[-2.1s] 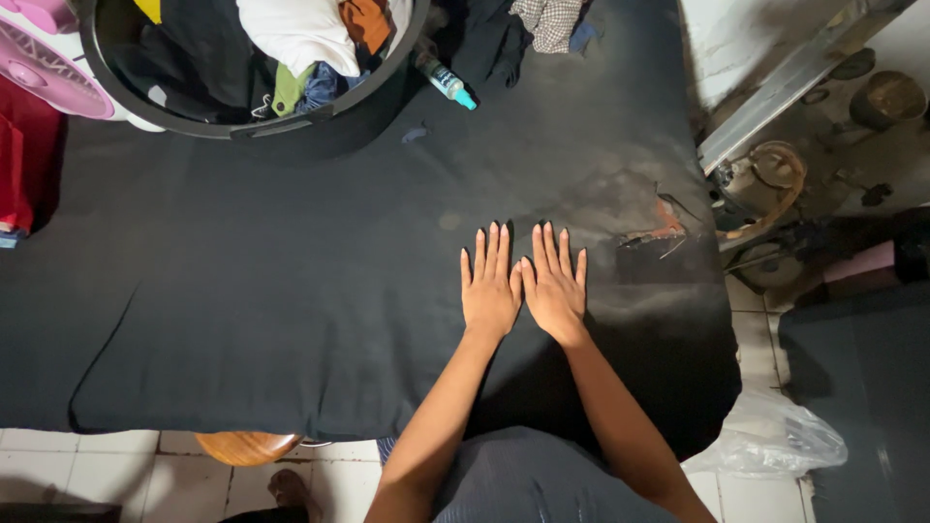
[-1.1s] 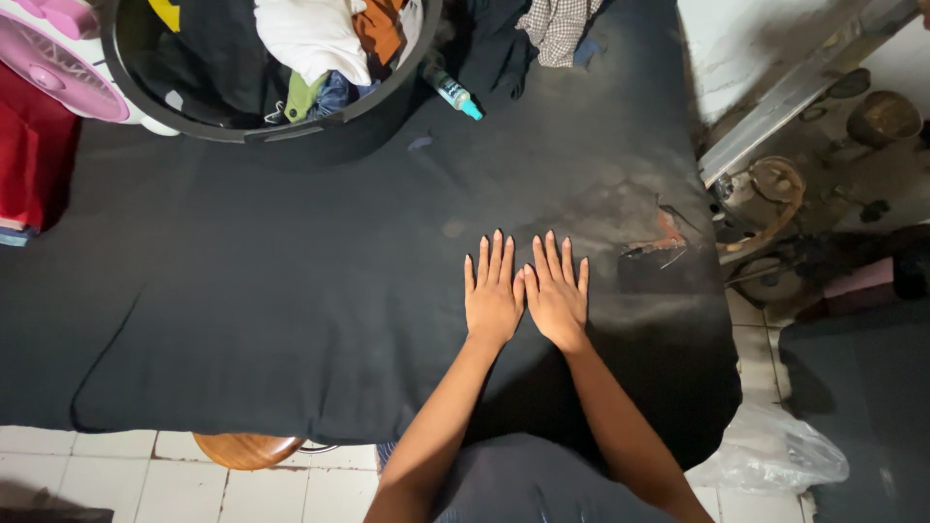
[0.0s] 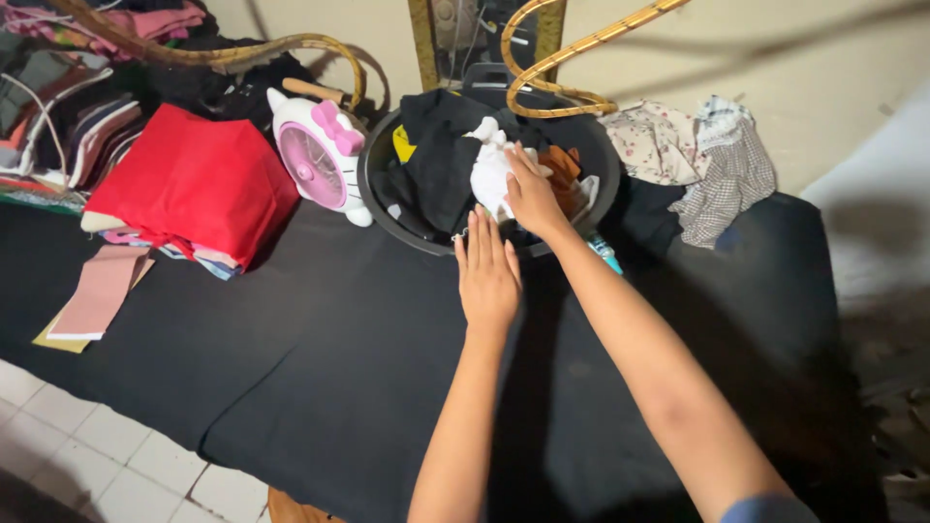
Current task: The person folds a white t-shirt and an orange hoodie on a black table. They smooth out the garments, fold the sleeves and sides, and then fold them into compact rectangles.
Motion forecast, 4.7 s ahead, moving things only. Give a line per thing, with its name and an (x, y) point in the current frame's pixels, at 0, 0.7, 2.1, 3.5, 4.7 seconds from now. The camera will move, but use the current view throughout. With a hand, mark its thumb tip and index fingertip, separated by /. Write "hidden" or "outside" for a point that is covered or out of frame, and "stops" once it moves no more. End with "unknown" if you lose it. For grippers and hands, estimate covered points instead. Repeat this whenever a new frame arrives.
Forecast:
white t-shirt: (496, 171) (510, 177) (684, 450) (694, 471) (694, 471)
left hand: (509, 246)/(489, 218) (508, 247)/(484, 216) (619, 447)/(606, 408) (611, 418)/(565, 357) (581, 414)/(551, 352)
right hand: (507, 173)/(505, 148) (525, 150)/(533, 151) (630, 468)/(647, 427) (611, 449)/(618, 412) (608, 469)/(616, 431)

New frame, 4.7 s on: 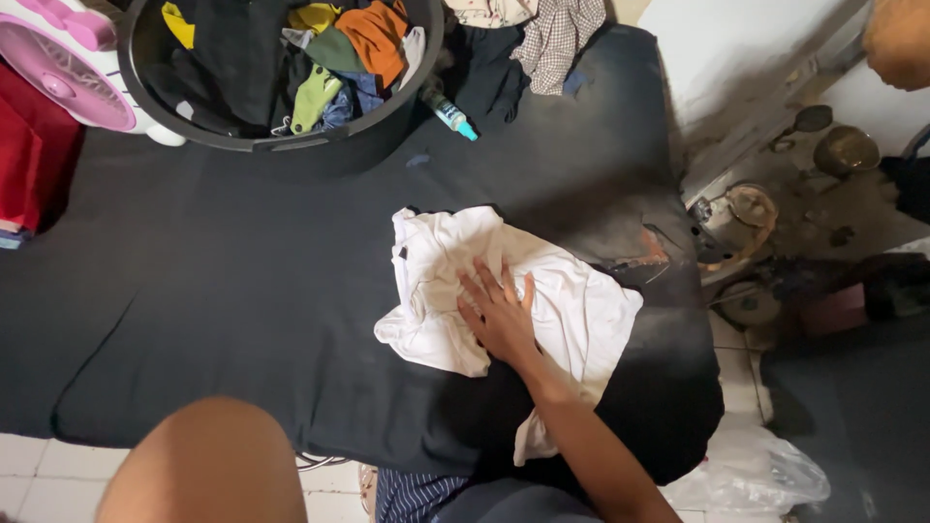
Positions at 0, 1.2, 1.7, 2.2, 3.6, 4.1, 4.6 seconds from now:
white t-shirt: (520, 291) (514, 284) (523, 292) (521, 308) (498, 265) (423, 242) (415, 262)
left hand: (330, 244)/(280, 191) (451, 310)/(424, 282) (433, 321)/(440, 299) (379, 250)/(391, 224) (376, 265)/(375, 268) (269, 206)/(251, 206) (137, 246)/(80, 225)
right hand: (460, 307)/(461, 272) (539, 294)/(535, 282) (484, 326)/(476, 308) (599, 372)/(586, 321) (521, 311)/(520, 310) (602, 290)/(597, 252) (758, 266)/(744, 241)

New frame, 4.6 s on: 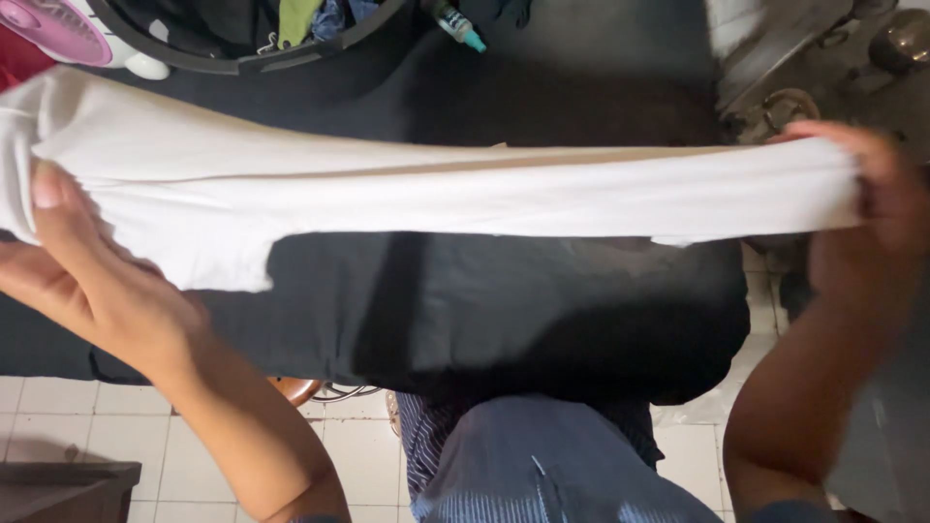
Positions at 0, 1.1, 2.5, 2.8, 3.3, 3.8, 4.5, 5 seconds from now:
white t-shirt: (414, 189) (504, 173) (512, 200) (508, 208) (500, 204) (476, 214) (484, 217) (484, 217)
left hand: (88, 188)/(17, 166) (338, 308)/(301, 289) (433, 330)/(454, 284) (354, 289)/(331, 263) (321, 279)/(305, 271) (313, 315)/(301, 292) (354, 317)/(328, 293) (500, 281)/(489, 242)
right hand: (818, 171)/(800, 143) (653, 254)/(638, 204) (702, 285)/(699, 274) (598, 236)/(602, 229) (380, 140)/(340, 119) (341, 129)/(327, 119) (374, 197)/(364, 159) (649, 255)/(637, 232)

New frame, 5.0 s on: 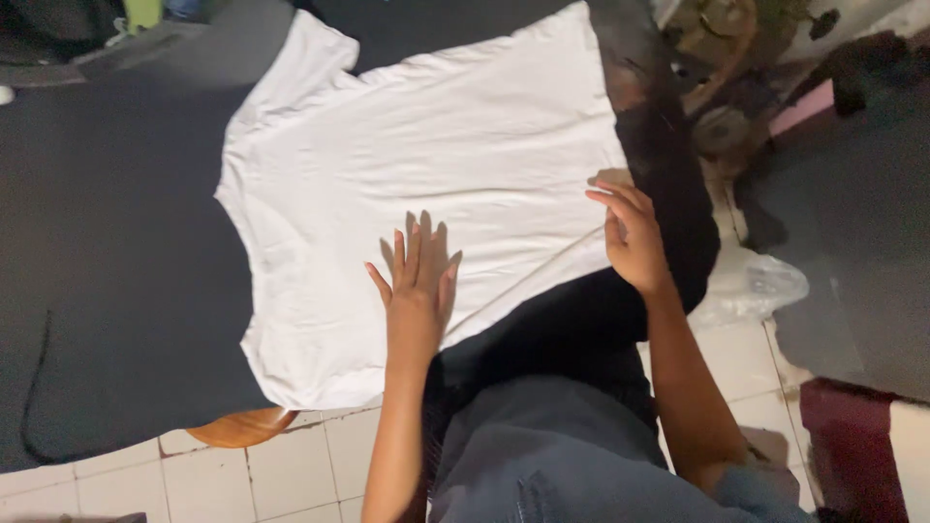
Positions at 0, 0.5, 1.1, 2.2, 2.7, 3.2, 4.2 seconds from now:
white t-shirt: (414, 206) (430, 189) (423, 186) (433, 176) (429, 166) (431, 160) (429, 157)
left hand: (452, 272)/(432, 233) (475, 297)/(455, 252) (421, 321)/(427, 289) (253, 355)/(260, 325) (250, 322)/(243, 315) (252, 302)/(247, 315) (248, 311)/(234, 311)
right hand: (605, 212)/(588, 189) (661, 273)/(639, 258) (650, 264)/(637, 250) (404, 328)/(365, 327) (377, 300)/(356, 293) (367, 240)/(358, 197) (322, 195)/(329, 162)

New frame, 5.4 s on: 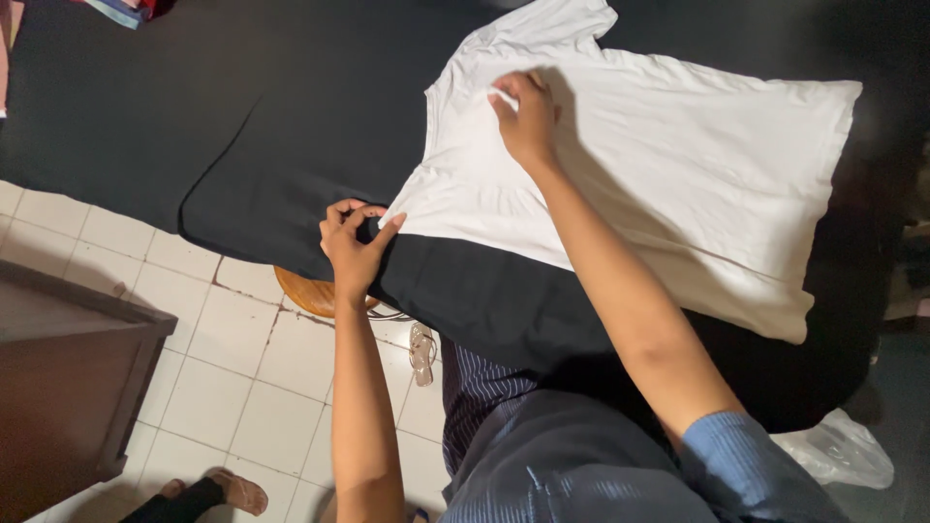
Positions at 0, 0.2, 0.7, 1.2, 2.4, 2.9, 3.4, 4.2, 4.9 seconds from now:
white t-shirt: (622, 174) (624, 181) (611, 174) (603, 177) (615, 172) (615, 172) (615, 172) (615, 172) (614, 183)
left hand: (403, 220)/(385, 215) (404, 221)/(388, 216) (528, 218)/(549, 191) (553, 209)/(552, 194) (499, 249)/(508, 204) (428, 239)/(458, 192) (408, 250)/(440, 201) (455, 183)/(432, 149) (455, 182)/(434, 149)
right hand: (492, 99)/(495, 89) (503, 106)/(505, 76) (726, 250)/(729, 237) (787, 297)/(802, 291) (765, 333)/(773, 283) (807, 355)/(807, 300) (803, 369)/(801, 296) (555, 195)/(558, 170) (507, 124)/(519, 103)

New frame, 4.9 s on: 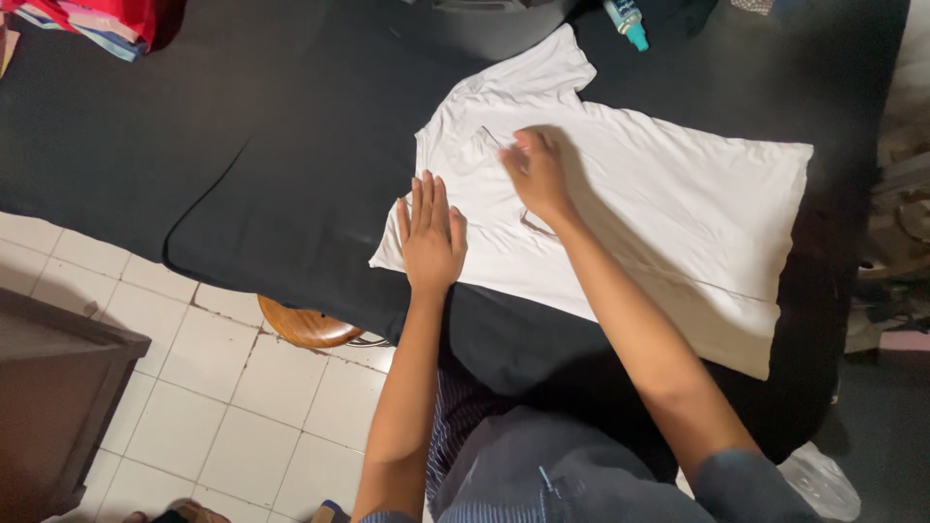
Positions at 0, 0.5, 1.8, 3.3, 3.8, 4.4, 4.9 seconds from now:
white t-shirt: (603, 218) (608, 217) (590, 217) (598, 259) stops
left hand: (454, 211)/(435, 179) (442, 206)/(431, 182) (417, 160)/(421, 135) (422, 157)/(432, 145) (441, 148)/(430, 147) (425, 155)/(426, 142) (430, 156)/(436, 135)
right hand: (504, 159)/(516, 140) (474, 192)/(478, 172) (473, 252)/(481, 207) (484, 289)/(477, 260) (467, 291)/(472, 272) (462, 320)/(450, 284) (465, 325)/(460, 282)

